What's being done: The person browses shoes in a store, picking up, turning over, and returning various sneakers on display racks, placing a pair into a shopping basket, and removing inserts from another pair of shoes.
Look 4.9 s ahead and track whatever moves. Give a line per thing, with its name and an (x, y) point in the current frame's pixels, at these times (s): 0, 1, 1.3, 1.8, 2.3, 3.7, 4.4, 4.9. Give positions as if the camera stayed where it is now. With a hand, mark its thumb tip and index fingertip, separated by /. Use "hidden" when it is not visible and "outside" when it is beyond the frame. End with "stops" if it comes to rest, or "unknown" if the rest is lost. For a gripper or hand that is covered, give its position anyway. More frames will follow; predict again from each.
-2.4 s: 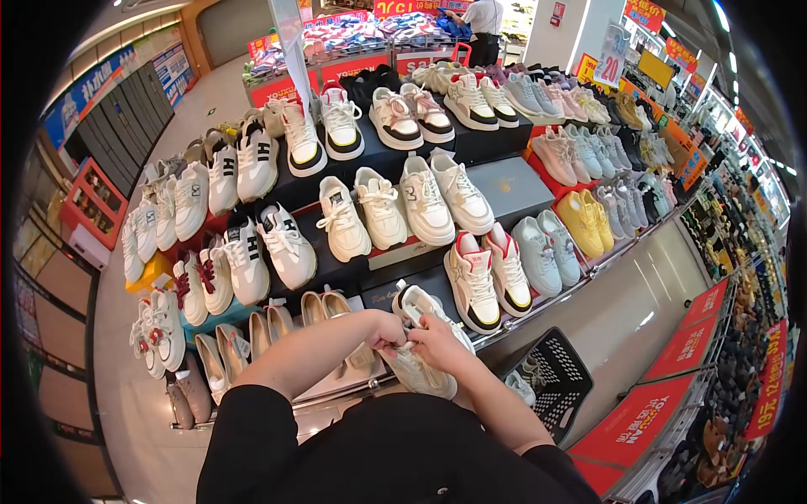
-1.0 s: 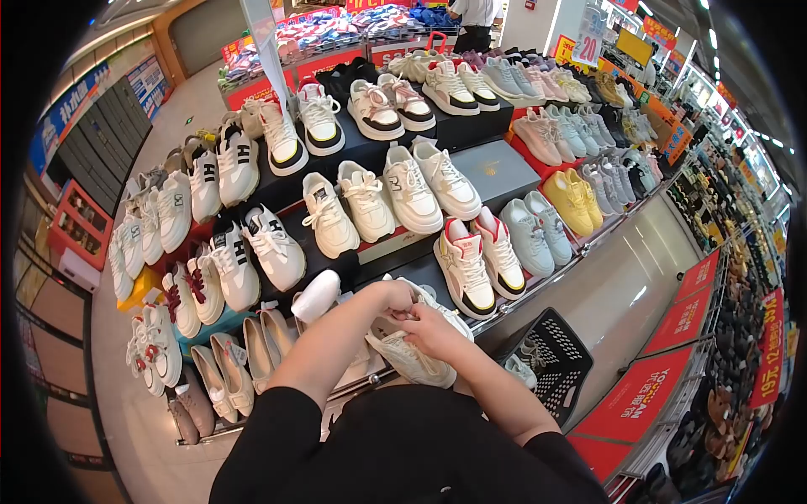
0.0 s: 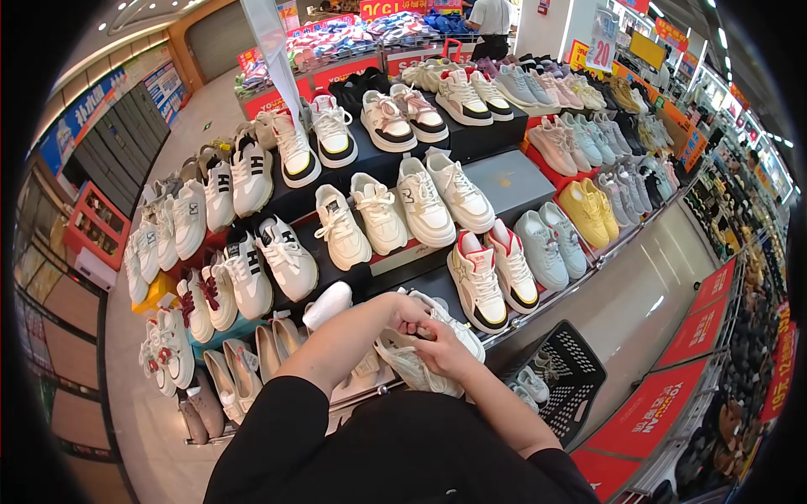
white sneaker with black heel: (414, 367) (414, 367) (414, 367) (414, 367) (414, 367) (420, 297) (384, 296) (384, 292)
white sneaker with black heel and price tag: (451, 326) (444, 323) (441, 322) (440, 322) (424, 312) (393, 341) (386, 355) (388, 352)
white shoe insert: hidden hidden hidden (409, 282) (340, 310) hidden hidden hidden
left hand: (432, 329)/(436, 326) (437, 319)/(436, 321) (433, 321)/(436, 322) (406, 292)/(394, 289) (334, 332)/(305, 323) (373, 346)/(355, 305) (331, 310)/(339, 305) (325, 301)/(345, 304)
right hand: (417, 354)/(415, 345) (432, 344)/(448, 316) (432, 338)/(446, 307) (432, 331)/(450, 301) (434, 341)/(412, 309) (451, 319)/(443, 321) (421, 361)/(423, 317) (425, 374)/(434, 319)

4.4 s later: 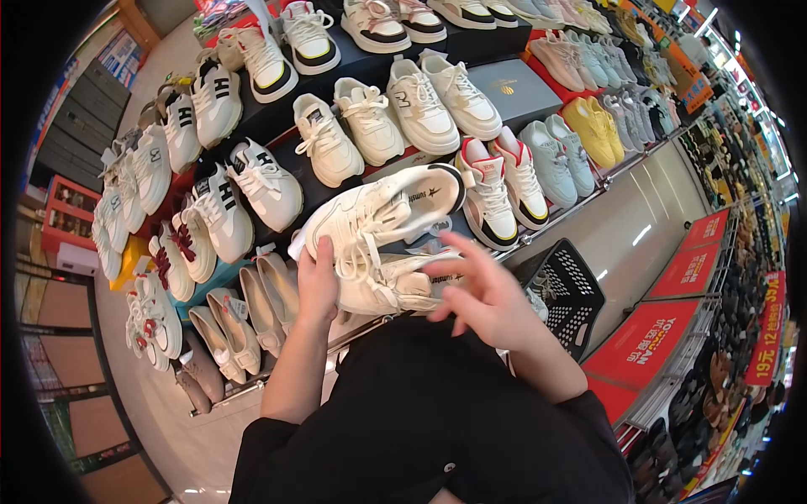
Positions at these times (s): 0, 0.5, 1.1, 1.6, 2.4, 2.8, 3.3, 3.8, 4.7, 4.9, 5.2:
white sneaker with black heel: (382, 213) (381, 209) (380, 184) (387, 193) (391, 172) (373, 167) (395, 201) (408, 232) (406, 241) stops
white sneaker with black heel and price tag: (395, 283) (402, 282) (414, 267) (415, 278) (418, 274) (419, 271) (420, 272) (436, 283) (428, 283) stops
left hand: (324, 236)/(331, 229) (315, 227)/(339, 226) (302, 205)/(327, 225) (316, 204)/(341, 207) (309, 172)/(329, 173) (305, 205)/(309, 176) (337, 210)/(345, 203) (366, 251)/(370, 256) (371, 261)/(365, 261) (377, 267)/(365, 261) (376, 269)/(363, 263)
right hand: (448, 291)/(444, 236) (446, 304)/(454, 238) (477, 251)/(472, 225) (470, 297)/(457, 287) (474, 292)/(473, 301) (487, 283)/(485, 286) (474, 298)/(484, 252) (475, 288)/(484, 240) (479, 250)/(472, 219) (462, 245)/(453, 228) (457, 244)/(448, 236)

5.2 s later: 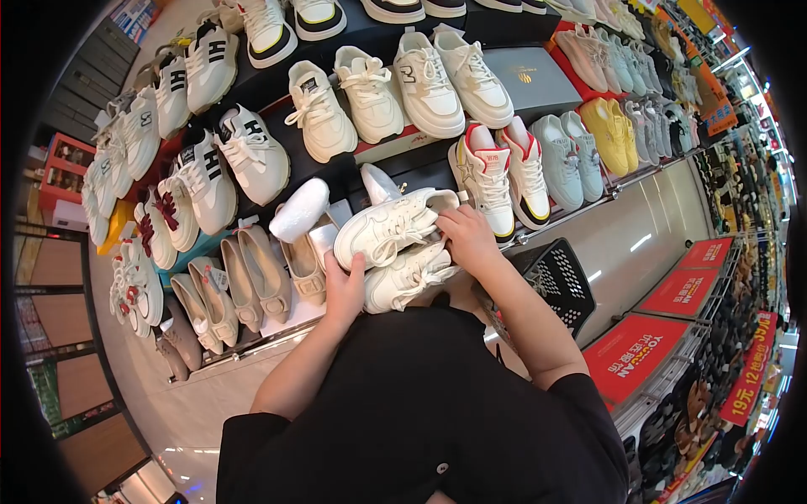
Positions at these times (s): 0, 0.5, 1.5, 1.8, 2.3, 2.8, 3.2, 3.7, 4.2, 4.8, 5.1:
white sneaker with black heel: (393, 226) (398, 228) (411, 224) (410, 218) (411, 249) (400, 257) (419, 196) (388, 241) (398, 229) stops
white sneaker with black heel and price tag: (407, 277) (409, 279) (416, 268) (469, 231) (499, 241) (464, 240) (476, 234) (434, 269) (425, 268) (433, 263) (433, 263)
white shoe insert: (380, 184) (380, 184) (380, 184) (380, 184) (380, 184) (380, 184) (380, 184) (380, 184) (368, 185) (381, 239) (419, 275)
left hand: (359, 254)/(346, 244) (364, 255)/(351, 244) (358, 250)/(369, 213) (410, 211)/(400, 178) (395, 134)/(405, 160) (399, 154)/(403, 180) (388, 240)/(394, 189) (344, 280)/(358, 274) (366, 199)/(357, 180) (382, 242)/(364, 213) (422, 285)/(413, 253)
right hand: (448, 236)/(439, 226) (451, 264)/(463, 221) (419, 296)/(420, 266) (476, 271)/(492, 223) (543, 223)/(498, 214) (500, 214)/(467, 213) (472, 288)/(498, 207) (443, 286)/(438, 272) (444, 294)/(415, 274) (453, 289)/(462, 254) (438, 268)/(430, 252)

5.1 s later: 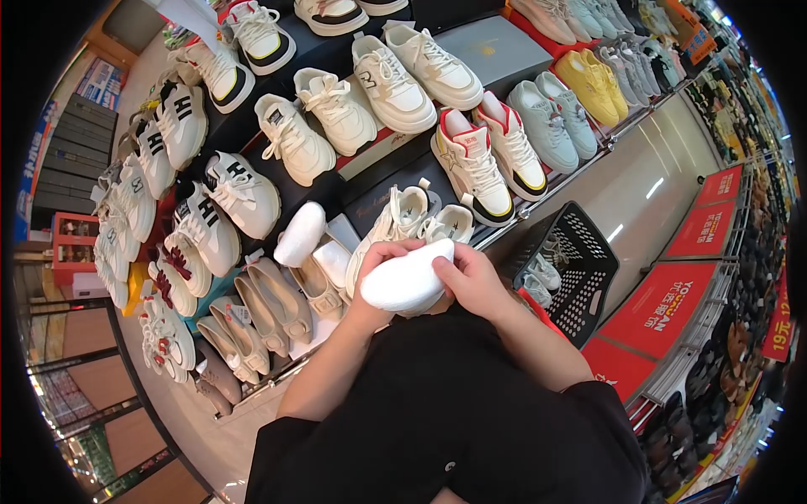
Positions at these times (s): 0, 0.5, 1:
white sneaker with black heel and price tag: (449, 231) (445, 270) (431, 278)
white shoe insert: (407, 277) (490, 206) (448, 224)
left hand: (419, 284)/(404, 255) (439, 255)/(458, 228) (429, 253)/(435, 241)
right hand: (433, 264)/(425, 249) (506, 222)/(518, 184) (458, 234)/(463, 217)

